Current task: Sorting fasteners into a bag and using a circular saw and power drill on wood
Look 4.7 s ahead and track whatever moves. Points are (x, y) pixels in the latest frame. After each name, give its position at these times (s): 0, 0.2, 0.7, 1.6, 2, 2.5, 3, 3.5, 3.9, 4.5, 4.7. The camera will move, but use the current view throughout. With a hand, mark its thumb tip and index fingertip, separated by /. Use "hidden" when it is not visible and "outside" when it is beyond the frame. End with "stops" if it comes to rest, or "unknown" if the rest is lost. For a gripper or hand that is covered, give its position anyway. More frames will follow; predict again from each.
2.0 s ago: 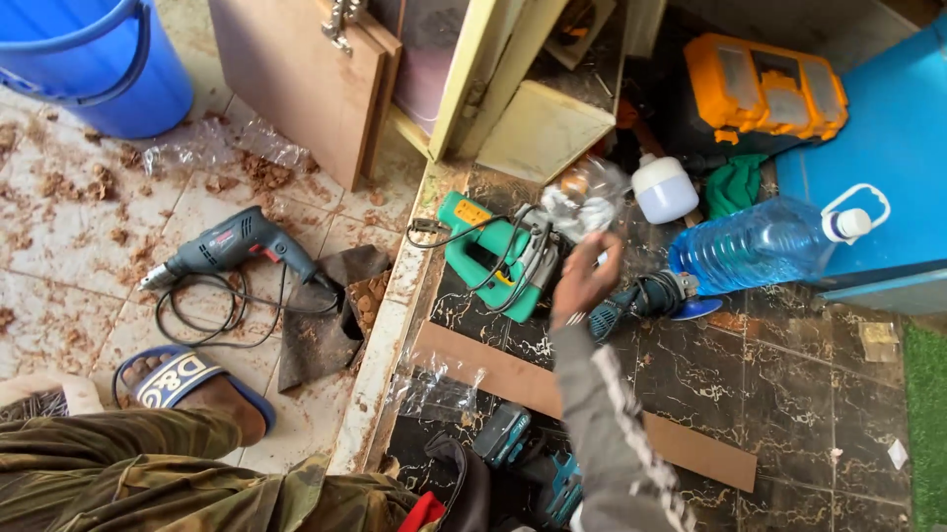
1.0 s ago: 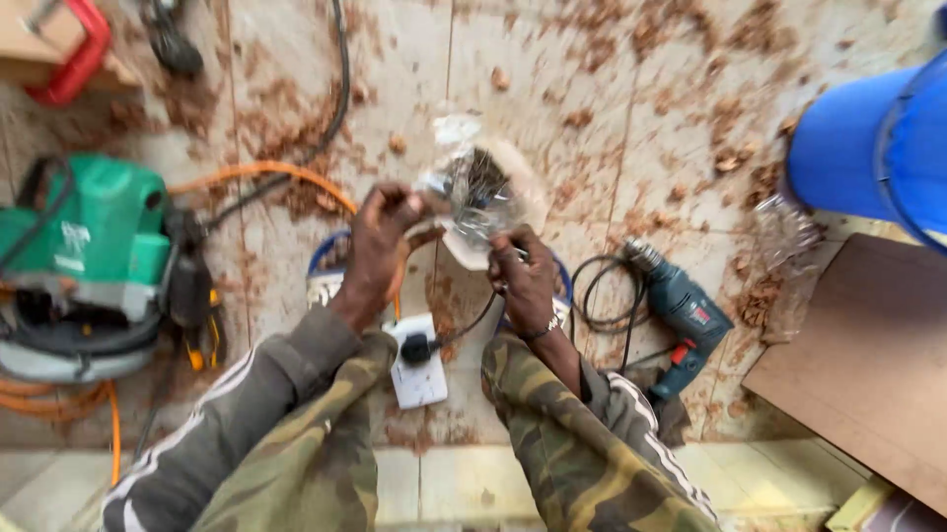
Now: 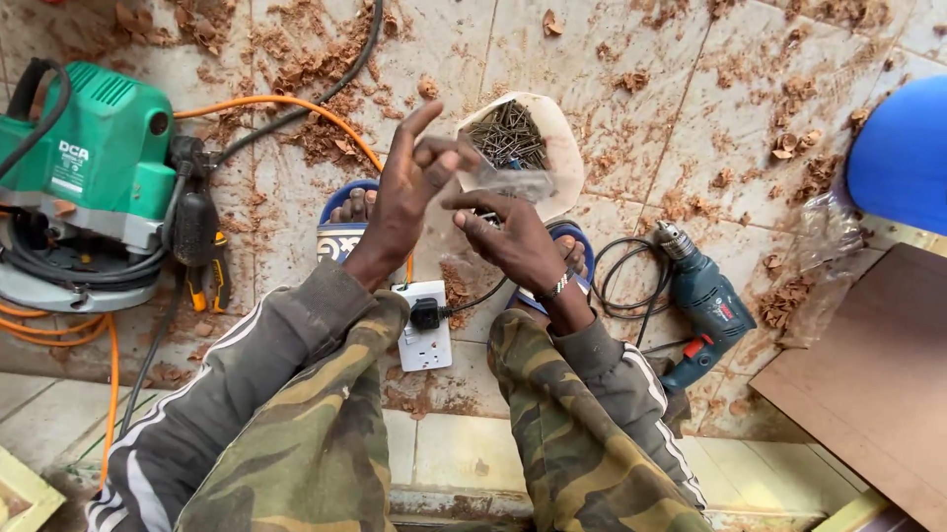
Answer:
small clear plastic bag: (488, 189) (477, 212) (472, 208) (482, 191) (473, 198) (478, 244) (441, 219) (455, 211) (453, 217) (472, 226) (495, 214)
handful of silver screws: (490, 219) (479, 218) (454, 216) (445, 216) (422, 210) (449, 238) (423, 216) (434, 210) (434, 216) (451, 224) (477, 214)
left hand: (451, 158)/(445, 118) (443, 171)/(449, 153) (441, 164)/(470, 151) (412, 153)/(440, 162) (413, 162)/(436, 167) (450, 163)/(482, 173) (418, 159)/(450, 154) (425, 174)/(448, 164) (429, 172)/(456, 168) (451, 174)/(470, 174) (476, 203)/(483, 156)
right hand: (456, 226)/(445, 215) (447, 231)/(450, 229) (438, 233)/(445, 246) (461, 236)/(453, 185) (463, 270)/(444, 199) (519, 193)/(496, 175) (563, 203)/(566, 187) (514, 266)/(511, 250) (574, 213)/(553, 190) (476, 235)/(489, 222) (501, 216)/(504, 209)

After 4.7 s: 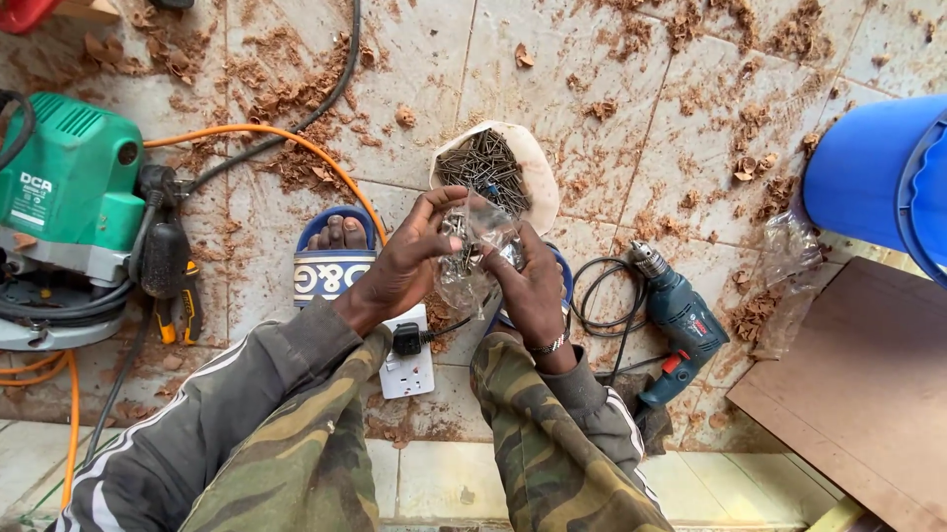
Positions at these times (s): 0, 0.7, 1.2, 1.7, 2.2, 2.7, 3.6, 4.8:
small clear plastic bag: (476, 248) (470, 244) (480, 247) (460, 247) (457, 250) (460, 244) (442, 247) (438, 260)
handful of silver screws: (459, 248) (452, 234) (467, 252) (445, 249) (437, 241) (437, 241) (427, 243) (427, 249)
left hand: (458, 239)/(464, 192) (467, 238)/(452, 195) (468, 251)/(468, 198) (445, 225)/(439, 213) (420, 200)/(448, 188) (432, 208)/(451, 192) (417, 194)/(439, 201) (429, 208)/(446, 197)
right hand: (483, 249)/(485, 242) (477, 251)/(495, 216) (490, 245)/(496, 232) (467, 255)/(475, 223) (462, 267)/(472, 245) (475, 252)/(476, 264) (454, 255)/(459, 259) (451, 260)/(443, 258)

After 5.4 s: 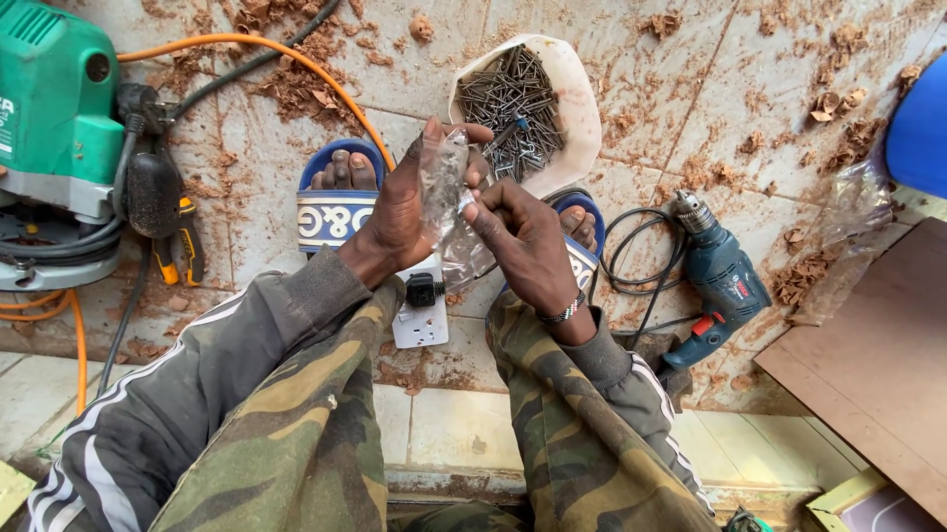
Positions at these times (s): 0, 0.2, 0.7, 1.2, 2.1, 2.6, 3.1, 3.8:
small clear plastic bag: (450, 204) (446, 201) (438, 188) (442, 199) (422, 179) (448, 156) (464, 138) (475, 136)
handful of silver screws: (442, 189) (442, 186) (439, 185) (436, 184) (435, 164) (433, 152) (439, 135) (441, 137)
left hand: (429, 123)/(484, 132) (425, 125)/(484, 133) (430, 120)/(472, 125) (422, 119)/(466, 125) (387, 111)/(424, 105) (399, 125)/(423, 97) (452, 156)/(433, 78) (450, 150)/(453, 90)
right hand: (466, 207)/(473, 220) (476, 196)/(478, 214) (452, 227)/(447, 220) (462, 212)/(458, 218) (478, 212)/(501, 172) (462, 186)/(477, 159) (462, 199)/(495, 144) (520, 173)/(535, 160)

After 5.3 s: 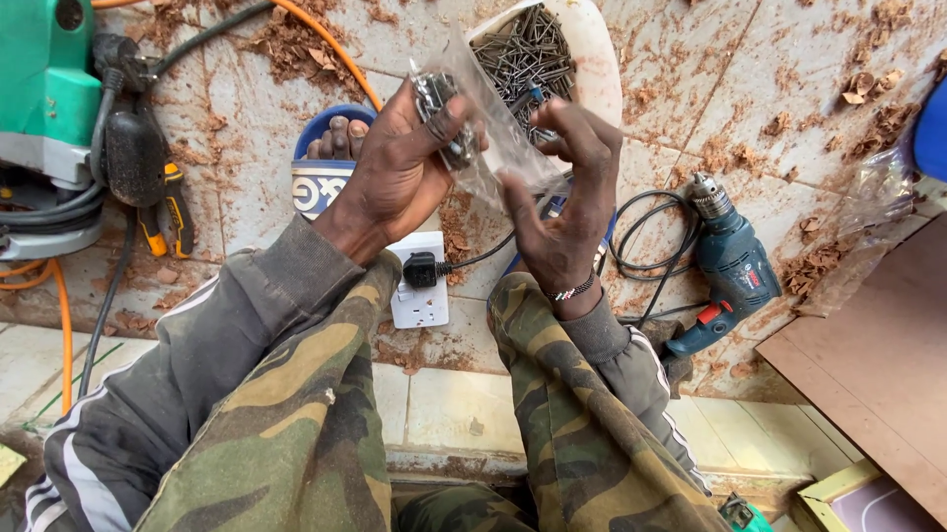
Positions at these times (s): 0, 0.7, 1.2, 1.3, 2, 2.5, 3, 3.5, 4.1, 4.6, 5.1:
small clear plastic bag: (481, 121) (472, 133) (474, 122) (471, 120) (487, 114) (480, 129) (489, 130) (506, 132) (505, 166) (486, 155) (488, 154)
handful of silver screws: (444, 115) (453, 126) (443, 118) (446, 115) (460, 113) (458, 116) (465, 110) (485, 124) (479, 136) (474, 146) (480, 168)
left hand: (452, 119)/(456, 81) (438, 98)/(462, 98) (440, 108)/(451, 98) (447, 125)/(456, 88) (473, 146)/(476, 97) (483, 149)/(462, 69) (469, 149)/(459, 87) (486, 136)/(512, 79) (507, 167)/(527, 143) (482, 161)/(469, 118) (483, 173)/(495, 101)
right hand: (507, 170)/(555, 111) (522, 141)/(536, 144) (522, 158)/(495, 171) (511, 155)/(510, 151) (486, 132)/(514, 118) (494, 150)/(508, 146) (499, 171)/(511, 152) (519, 163)/(526, 140) (539, 154)/(544, 140) (497, 169)/(508, 160) (508, 167)/(510, 156)

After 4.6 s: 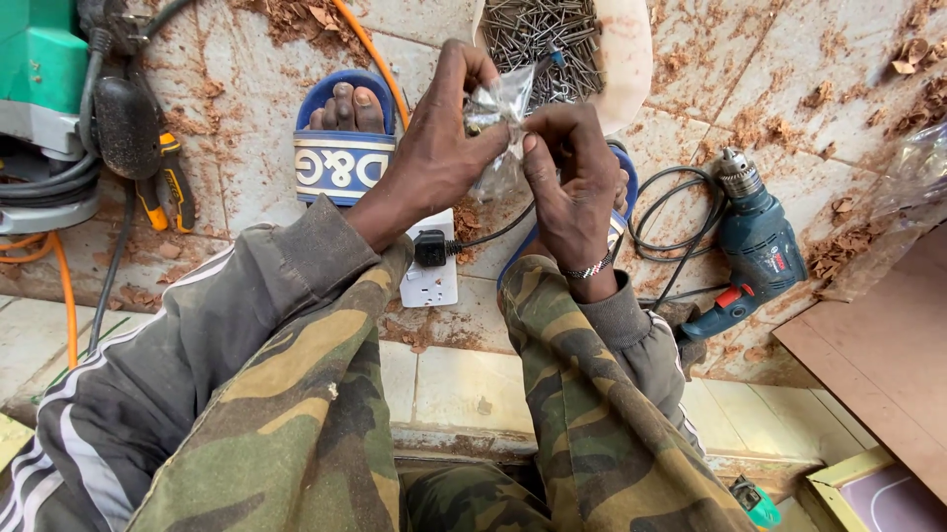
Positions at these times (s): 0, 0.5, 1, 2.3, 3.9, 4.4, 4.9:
small clear plastic bag: (502, 126) (504, 125) (488, 130) (536, 4) stops
handful of silver screws: (493, 112) (499, 137) (487, 141) hidden hidden hidden hidden
orange and black pliers: (167, 186) (167, 186) (167, 186) (167, 186) (167, 186) (142, 214) (106, 253)
left hand: (500, 129)/(489, 80) (502, 143)/(519, 60) (491, 104)/(479, 104) (395, 165)/(403, 151) unknown
right hand: (518, 138)/(530, 128) (530, 137)/(534, 123) (479, 159)/(521, 85) (496, 252)/(499, 225) unknown

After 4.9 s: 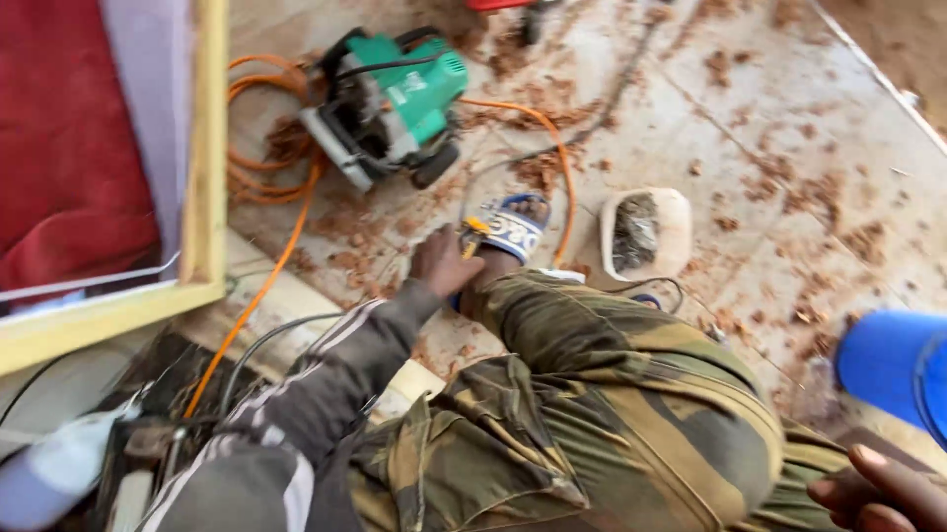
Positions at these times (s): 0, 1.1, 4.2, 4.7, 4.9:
white plastic tub of nails: (645, 233) (645, 233) (645, 233) (688, 231) (649, 241)
orange and black pliers: (473, 235) (691, 353) (659, 222) stops
green circular saw with grey guard: (155, 458) hidden outside hidden hidden
left hand: (479, 260)/(450, 238) (652, 108)/(655, 61) outside unknown
right hand: (861, 512)/(864, 443) (763, 320)/(744, 301) unknown

